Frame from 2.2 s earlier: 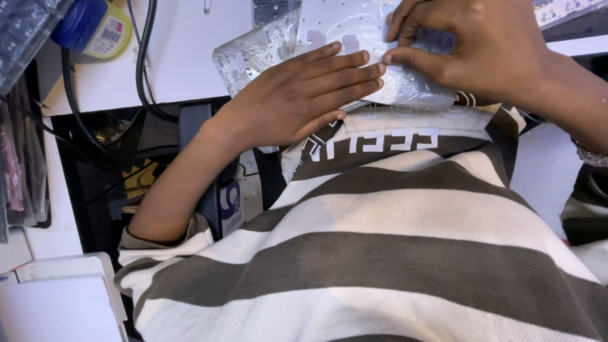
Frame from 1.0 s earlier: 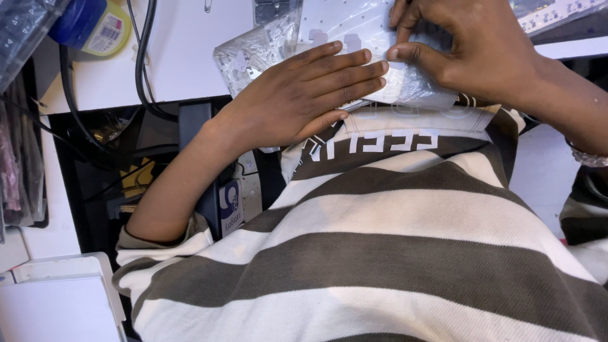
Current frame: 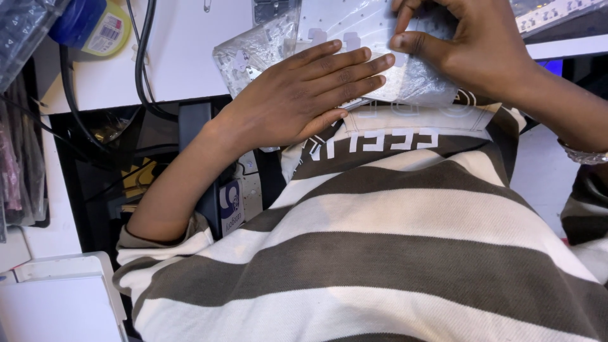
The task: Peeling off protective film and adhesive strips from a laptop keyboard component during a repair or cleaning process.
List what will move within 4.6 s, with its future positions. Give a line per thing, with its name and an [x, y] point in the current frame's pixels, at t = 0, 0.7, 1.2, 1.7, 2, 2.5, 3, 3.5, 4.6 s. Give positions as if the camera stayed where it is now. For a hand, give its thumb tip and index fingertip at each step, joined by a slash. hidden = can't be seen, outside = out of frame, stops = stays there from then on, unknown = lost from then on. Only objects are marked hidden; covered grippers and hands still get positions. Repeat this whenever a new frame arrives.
left hand: [346, 114]/[385, 78] [349, 113]/[383, 78] [350, 113]/[383, 78] [351, 115]/[379, 80] [354, 115]/[374, 71] [345, 102]/[339, 64] [356, 92]/[346, 55] [388, 116]/[355, 51] [385, 88]/[368, 45]
right hand: [392, 39]/[401, 32] [393, 79]/[396, 61] [393, 96]/[384, 75] [393, 92]/[388, 74] [397, 88]/[389, 74] [397, 89]/[390, 74] [397, 88]/[391, 75] [396, 95]/[393, 80] [398, 90]/[388, 77]

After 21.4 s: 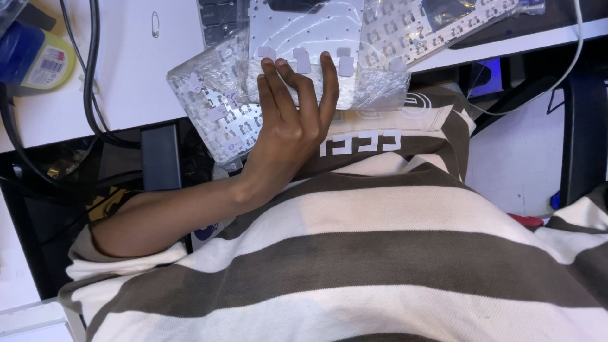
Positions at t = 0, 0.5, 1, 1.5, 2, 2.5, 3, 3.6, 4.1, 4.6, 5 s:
perforated metal plate in clear plastic film: [306, 40] [314, 45] [324, 47] [343, 52] [346, 47] [344, 51] [346, 53] [327, 59] [326, 58] [326, 61] [327, 63]
thin white plastic stick: hidden hidden hidden [423, 138] hidden hidden hidden [398, 99] [398, 112] [398, 101] [403, 106]
left hand: [300, 84]/[323, 55] [291, 70]/[332, 63] [364, 118]/[316, 57] [357, 125]/[336, 90] [356, 99]/[333, 82] [355, 85]/[332, 77] [355, 78]/[334, 74] [364, 105]/[345, 98] [356, 103]/[344, 95] [358, 108]/[348, 99] [363, 124]/[356, 104]

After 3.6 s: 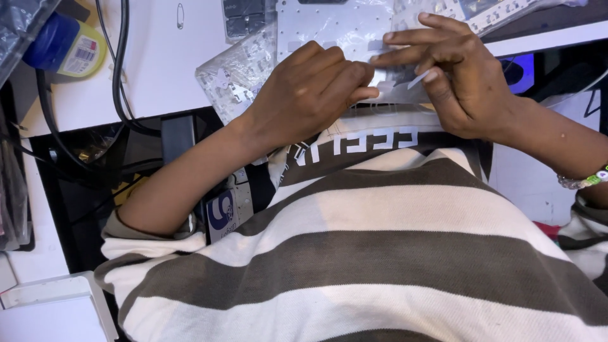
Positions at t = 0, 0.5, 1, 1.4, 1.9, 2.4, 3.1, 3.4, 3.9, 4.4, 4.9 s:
thin white plastic stick: [418, 80] [417, 94] [417, 82] [422, 86] [430, 82] [430, 81] [425, 84] [425, 81] [422, 78] [410, 66] [394, 45]
left hand: [380, 88]/[359, 81] [372, 86]/[359, 77] [374, 91]/[363, 82] [379, 108]/[372, 86] [381, 85]/[371, 77] [382, 84]/[371, 74] [380, 78]/[376, 74] [378, 75]/[380, 73] [400, 122]/[383, 74] [393, 113]/[381, 76] [374, 99]/[371, 81]
right hand: [423, 74]/[420, 76] [429, 89]/[421, 83] [421, 72]/[385, 69] [426, 78]/[388, 70] [436, 77]/[426, 71] [440, 79]/[436, 74] [435, 77]/[433, 75] [437, 79]/[432, 70] [430, 70]/[407, 60] [413, 59]/[416, 52] [400, 29]/[404, 31]

